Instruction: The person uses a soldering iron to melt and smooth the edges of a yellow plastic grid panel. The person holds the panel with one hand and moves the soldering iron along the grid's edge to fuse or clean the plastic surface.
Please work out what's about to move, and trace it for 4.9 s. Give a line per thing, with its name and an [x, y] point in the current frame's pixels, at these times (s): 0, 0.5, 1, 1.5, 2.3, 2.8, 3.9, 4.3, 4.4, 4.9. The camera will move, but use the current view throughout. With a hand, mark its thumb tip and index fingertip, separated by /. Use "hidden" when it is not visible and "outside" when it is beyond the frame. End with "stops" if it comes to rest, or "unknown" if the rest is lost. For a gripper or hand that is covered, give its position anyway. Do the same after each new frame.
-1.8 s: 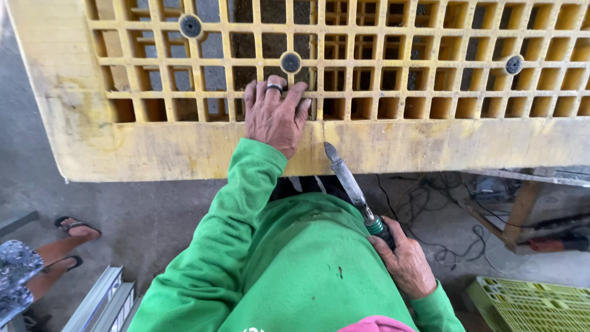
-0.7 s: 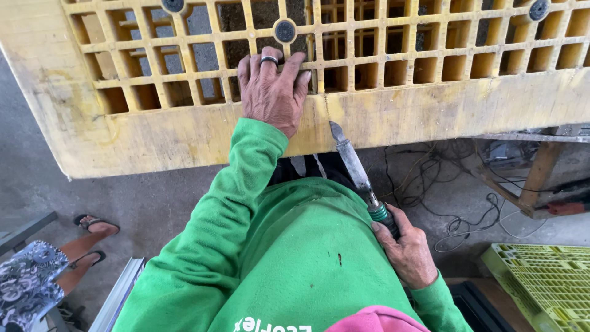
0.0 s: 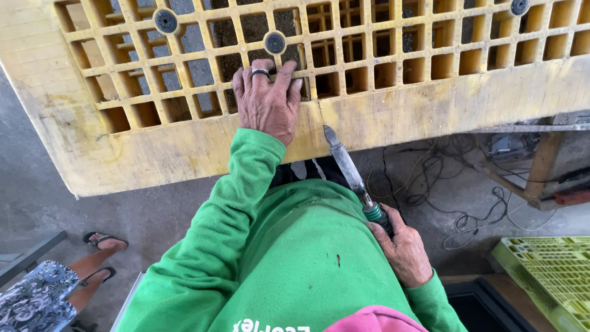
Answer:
soldering iron with green handle: [359, 189] [392, 181] [401, 147] [400, 149] [389, 136] [404, 127] [412, 175] stops
left hand: [299, 84]/[290, 65] [282, 89]/[274, 71] outside outside [378, 15]/outside outside [417, 4]/outside stops
right hand: [372, 225]/[378, 206] [388, 244]/[397, 213] [396, 202]/[396, 181] [383, 201]/[389, 181] [385, 192]/[390, 170] [394, 188]/[401, 165] [420, 225]/[435, 188] [418, 218]/[432, 184] [418, 219]/[431, 185] [423, 223]/[438, 185]

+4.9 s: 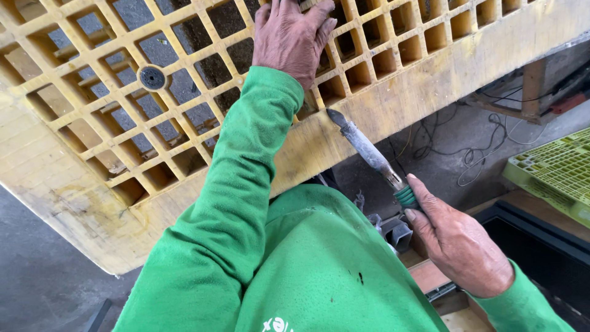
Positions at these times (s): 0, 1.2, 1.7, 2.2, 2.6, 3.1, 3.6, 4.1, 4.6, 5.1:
soldering iron with green handle: [387, 172] [390, 181] [384, 169] [386, 161] [386, 173] [387, 167] [400, 154] [403, 152] [401, 166] [386, 175]
right hand: [410, 217]/[412, 175] [413, 223]/[411, 179] [409, 211]/[408, 166] [409, 204]/[408, 160] [409, 213]/[408, 167] [409, 208]/[409, 164] [446, 207]/[434, 155] [466, 204]/[428, 158] [431, 207]/[423, 167] [412, 221]/[409, 183]

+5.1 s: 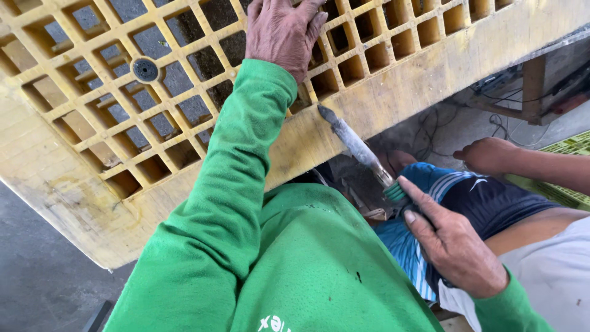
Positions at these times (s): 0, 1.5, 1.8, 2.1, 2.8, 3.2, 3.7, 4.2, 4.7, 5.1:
soldering iron with green handle: [379, 172] [402, 146] [410, 133] [409, 119] [415, 140] [402, 131] [404, 118] [397, 125] [345, 166] [302, 176]
right hand: [406, 216]/[402, 180] [452, 174]/[426, 137] [461, 152]/[428, 117] [459, 142]/[429, 105] [463, 164]/[431, 125] [449, 157]/[421, 117] [449, 145]/[424, 104] [449, 153]/[426, 118] [397, 212]/[359, 183] [326, 234]/[313, 198]

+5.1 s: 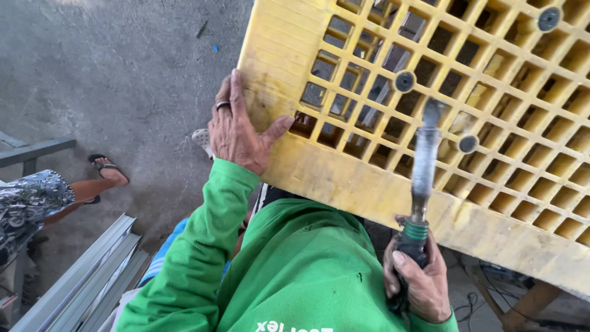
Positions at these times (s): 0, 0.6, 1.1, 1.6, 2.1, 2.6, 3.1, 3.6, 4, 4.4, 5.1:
soldering iron with green handle: [420, 198] [350, 191] [344, 188] [366, 191] [386, 196] [382, 199] [382, 204] [396, 190] [403, 185] [394, 190] [385, 202]
left hand: [287, 117]/[229, 71] [252, 76]/[244, 80] [254, 76]/[250, 84] [276, 86]/[265, 95] [315, 93]/[295, 103] [325, 89]/[304, 99] [325, 93]/[306, 101] [330, 92]/[309, 102] [333, 92]/[310, 102] [330, 92]/[307, 102] [325, 95]/[307, 103]
right hand: [398, 255]/[401, 220] [371, 240]/[385, 206] [367, 231]/[379, 200] [400, 227]/[404, 196] [414, 233]/[420, 202] [406, 236]/[413, 206] [405, 244]/[411, 216] [429, 229]/[427, 195] [442, 221]/[441, 182] [426, 224]/[427, 193] [407, 242]/[414, 213]

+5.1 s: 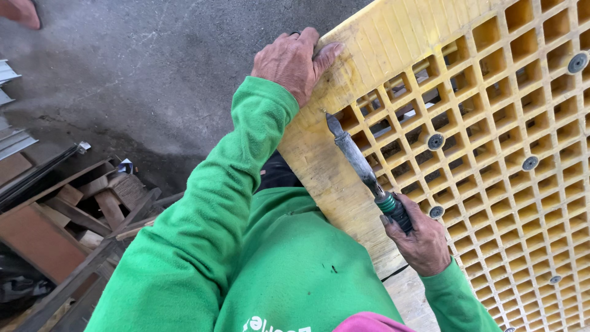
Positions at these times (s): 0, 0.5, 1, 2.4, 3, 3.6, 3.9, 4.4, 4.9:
soldering iron with green handle: [370, 180] [371, 181] [369, 184] [358, 186] [355, 189] [359, 189] [361, 181] [360, 196] [343, 195]
left hand: [341, 52]/[312, 55] [342, 56]/[311, 59] [345, 61]/[315, 64] [337, 55]/[308, 57] [337, 62]/[308, 64] [315, 55]/[287, 56] [315, 51]/[286, 57] [311, 46]/[291, 56] [304, 42]/[287, 49]
right hand: [383, 221]/[396, 195] [385, 219]/[396, 189] [382, 220]/[392, 192] [366, 222]/[376, 201] [364, 226]/[374, 204] [379, 231]/[379, 208] [383, 220]/[379, 206] [378, 248]/[373, 221] [366, 230]/[333, 230]

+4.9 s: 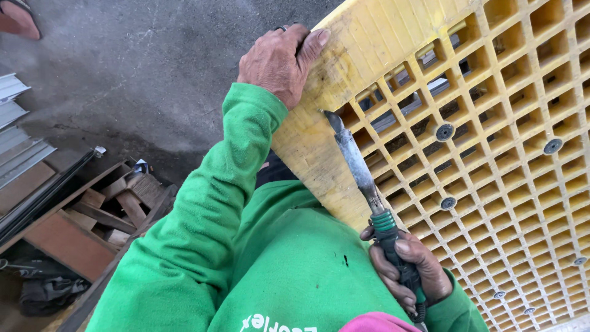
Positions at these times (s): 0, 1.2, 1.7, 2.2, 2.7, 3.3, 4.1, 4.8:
soldering iron with green handle: [373, 200] [376, 191] [378, 189] [377, 188] [378, 197] [380, 188] [385, 184] [389, 180]
right hand: [400, 240]/[364, 234] [399, 219]/[379, 208] [399, 218]/[381, 202] [398, 220]/[381, 203] [400, 226]/[382, 216] [398, 223]/[384, 216] [400, 218]/[385, 207] [403, 215]/[390, 204]

